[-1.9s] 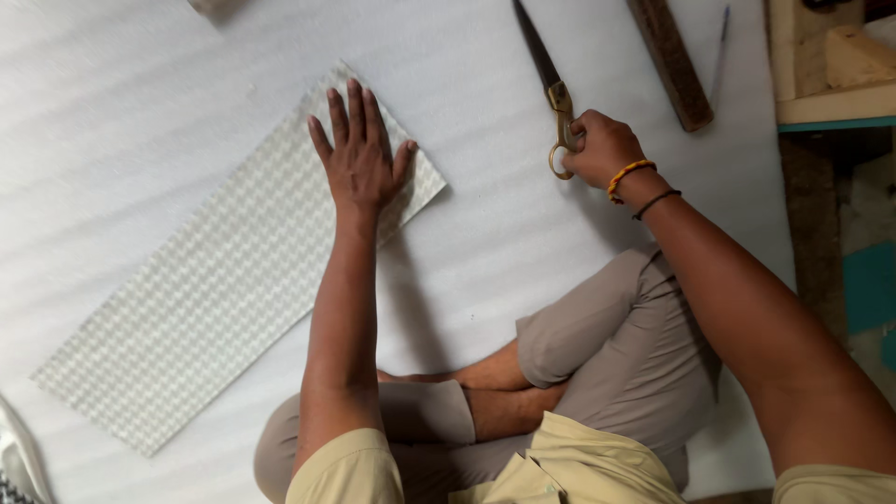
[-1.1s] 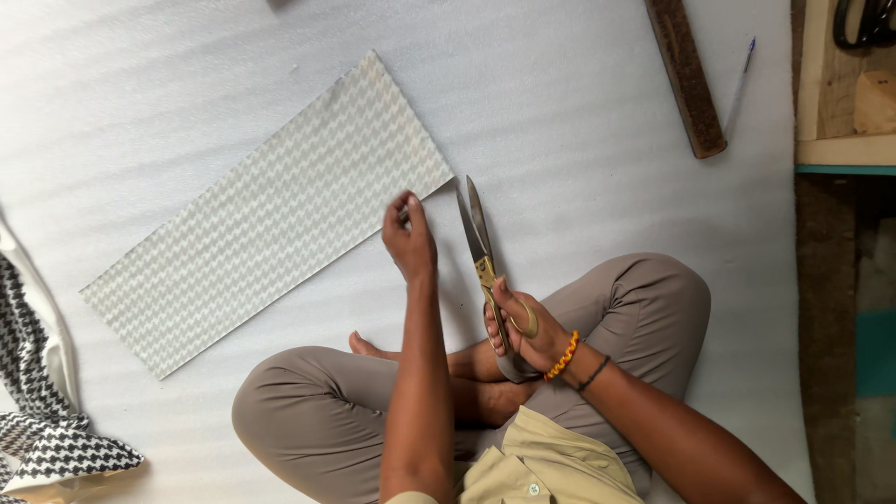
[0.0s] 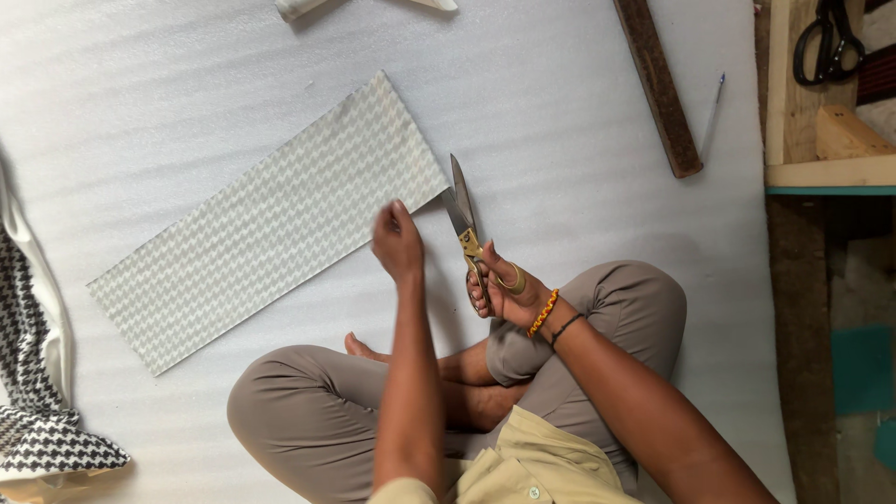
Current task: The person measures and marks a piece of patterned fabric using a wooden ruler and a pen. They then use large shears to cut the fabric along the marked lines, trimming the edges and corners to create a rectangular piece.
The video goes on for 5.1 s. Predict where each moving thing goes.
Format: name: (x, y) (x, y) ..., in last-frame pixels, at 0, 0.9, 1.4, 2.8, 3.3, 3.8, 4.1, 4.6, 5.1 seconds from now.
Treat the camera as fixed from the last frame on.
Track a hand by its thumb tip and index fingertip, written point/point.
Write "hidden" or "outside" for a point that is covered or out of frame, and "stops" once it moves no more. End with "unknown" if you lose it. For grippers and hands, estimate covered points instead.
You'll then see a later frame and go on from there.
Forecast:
large brass-handled shears: (469, 244) (547, 321) hidden (473, 262) (443, 315) (426, 314) (415, 298) (419, 297) (419, 304)
left hand: (399, 202)/(398, 199) (420, 215)/(401, 189) (297, 192)/(273, 160) (135, 214)/(70, 201) (415, 187)/(379, 138) (413, 181)/(382, 135) (407, 177)/(384, 135) stops
right hand: (490, 240)/(477, 282) (568, 358)/(537, 374) (542, 302)/(521, 288) (463, 305)/(466, 311) (445, 347)/(449, 363) (435, 343)/(436, 364) (431, 320)/(419, 341) (443, 313)/(422, 339) (430, 323)/(430, 346)

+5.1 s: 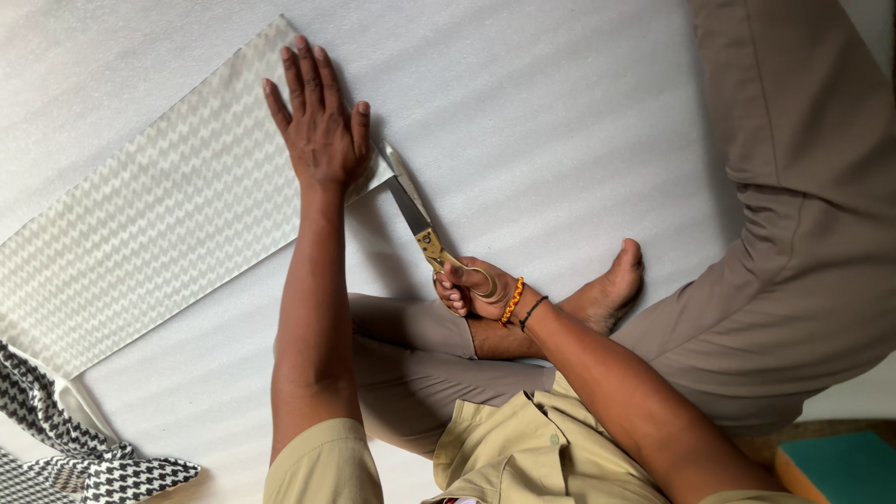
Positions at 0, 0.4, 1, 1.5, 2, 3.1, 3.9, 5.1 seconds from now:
large brass-handled shears: (428, 244) (421, 232) (407, 222) (387, 190) (390, 196) (353, 131) (374, 124) (552, 35)
left hand: (364, 95)/(316, 47) (363, 94)/(319, 46) (356, 100)/(316, 53) (339, 104)/(308, 54) (308, 90)/(281, 43) (314, 87)/(284, 37) (320, 86)/(290, 37) (56, 295)/(31, 301)
right hand: (448, 262)/(454, 285) (449, 246)/(445, 275) (425, 246)/(433, 269) (407, 205)/(401, 244) (402, 218)/(407, 249) (366, 155)/(378, 186) (381, 153)/(392, 175) (494, 117)/(495, 86)

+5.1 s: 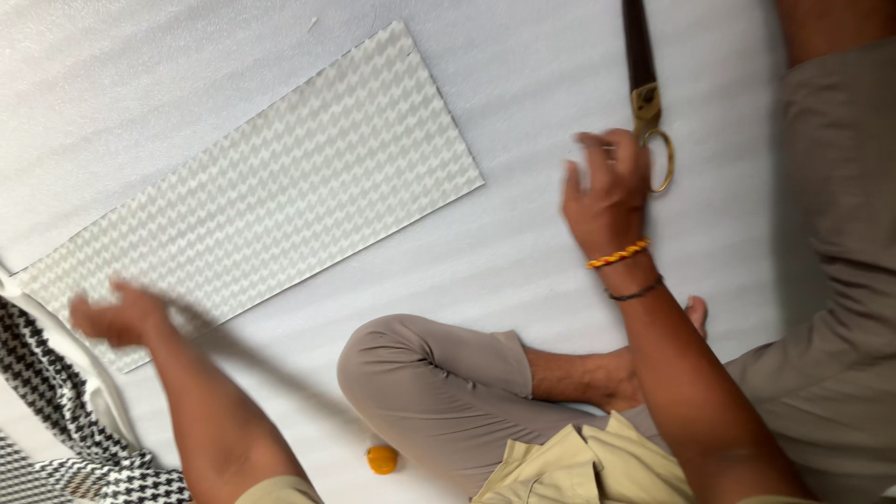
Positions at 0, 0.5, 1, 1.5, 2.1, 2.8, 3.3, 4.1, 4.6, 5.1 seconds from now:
large brass-handled shears: (645, 101) (645, 101) (645, 101) (645, 101) (645, 101) (641, 101) (516, 272) (501, 254) (500, 260) (515, 262)
pale houndstooth fabric panel: (259, 203) (270, 195) (276, 197) (327, 247) (331, 248) (321, 267) stops
left hand: (98, 292)/(71, 296) (129, 330)/(123, 347) (132, 327)/(137, 353) (231, 415)/(249, 423) (276, 363)/(228, 371) (471, 159)/(453, 106) (465, 149)/(463, 100) (473, 148)/(473, 100) (478, 146)/(476, 98) (481, 149)/(476, 103)
right hand: (572, 167)/(581, 139) (549, 171)/(558, 152) (457, 159)/(473, 151) (467, 111)/(475, 103) (455, 131)/(454, 122) (614, 167)/(645, 148) (500, 301)/(506, 317) (486, 278)/(491, 298) (479, 286)/(489, 306) (512, 293)/(514, 308)

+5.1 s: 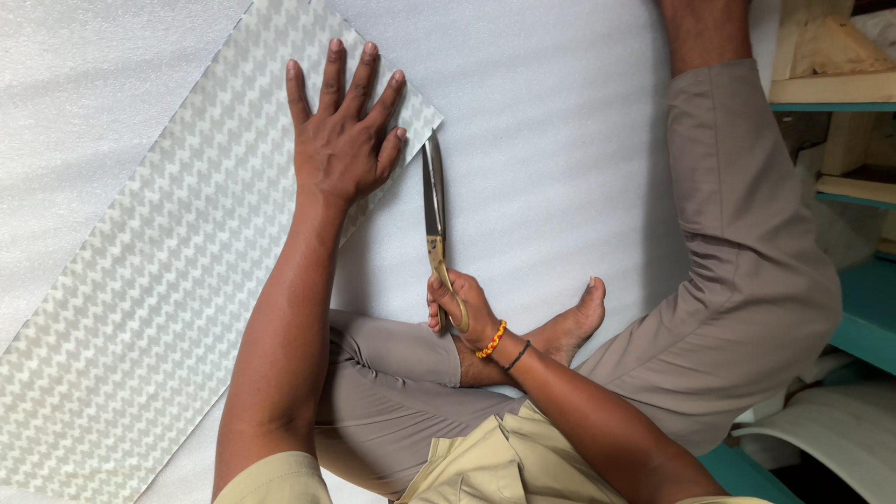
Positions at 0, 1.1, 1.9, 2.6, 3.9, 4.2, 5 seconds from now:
large brass-handled shears: (435, 248) (420, 226) (422, 225) (433, 226) (456, 216) (475, 211) (498, 190)
right hand: (432, 280)/(431, 297) (386, 252)/(404, 281) (394, 254)/(404, 278) (410, 259)/(416, 279) (439, 250)/(450, 269) (468, 249)/(482, 266) (492, 230)/(526, 243)

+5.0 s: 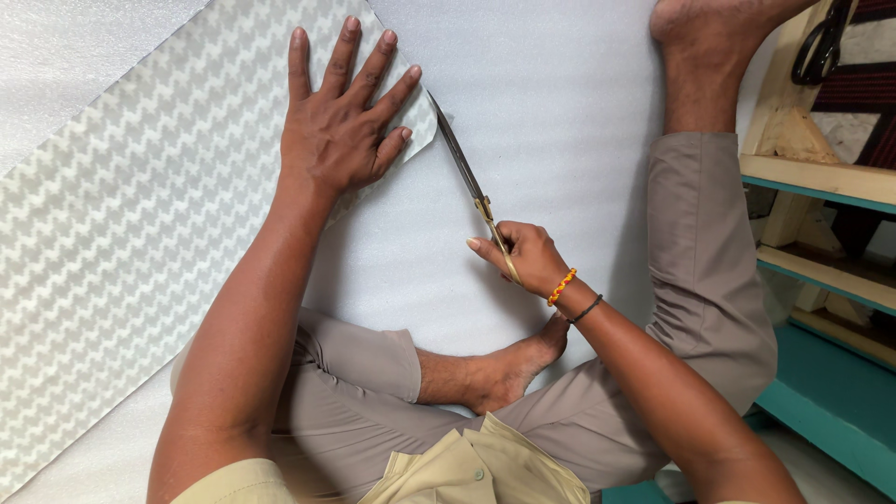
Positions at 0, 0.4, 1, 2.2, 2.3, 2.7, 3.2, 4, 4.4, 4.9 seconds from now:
large brass-handled shears: (483, 206) (483, 195) (495, 186) (534, 134) (533, 133) (536, 133) (503, 167) (436, 240) (422, 218) (411, 208)
pale houndstooth fabric panel: (154, 235) (154, 235) (154, 235) (154, 235) (154, 235) (160, 200) (131, 205) (71, 215) stops
left hand: (412, 129)/(415, 70) (412, 129)/(412, 67) (414, 128)/(413, 66) outside outside outside unknown
right hand: (472, 245)/(502, 263) (473, 232)/(502, 251) (488, 223)/(519, 242) (489, 181)/(523, 200) (489, 181)/(522, 200) (492, 178)/(525, 199) (475, 208)/(501, 230) (434, 278)/(457, 291) (416, 257)/(440, 271) (392, 251)/(430, 268)

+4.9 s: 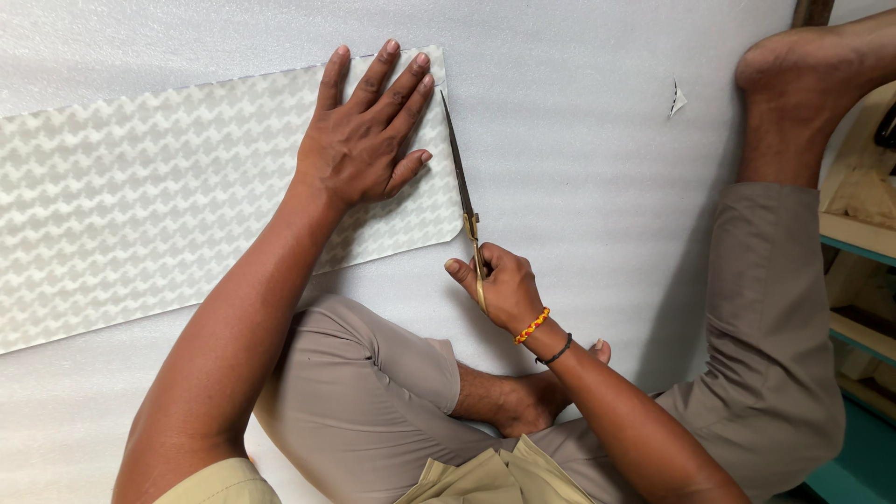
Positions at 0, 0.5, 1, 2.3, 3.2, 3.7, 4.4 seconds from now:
large brass-handled shears: (470, 224) (482, 223) (487, 221) (527, 187) (572, 170) (567, 144) (575, 127)
left hand: (429, 149)/(429, 75) (430, 149)/(431, 77) (430, 150)/(430, 73) (430, 149)/(424, 68) (433, 132)/(412, 77) (461, 185)/(424, 105) (463, 184)/(449, 123)
right hand: (447, 263)/(479, 284) (465, 257)/(491, 281) (470, 256)/(493, 278) (524, 232)/(561, 244) (578, 219)/(600, 224) (587, 191)/(639, 177) (602, 176)/(657, 157)

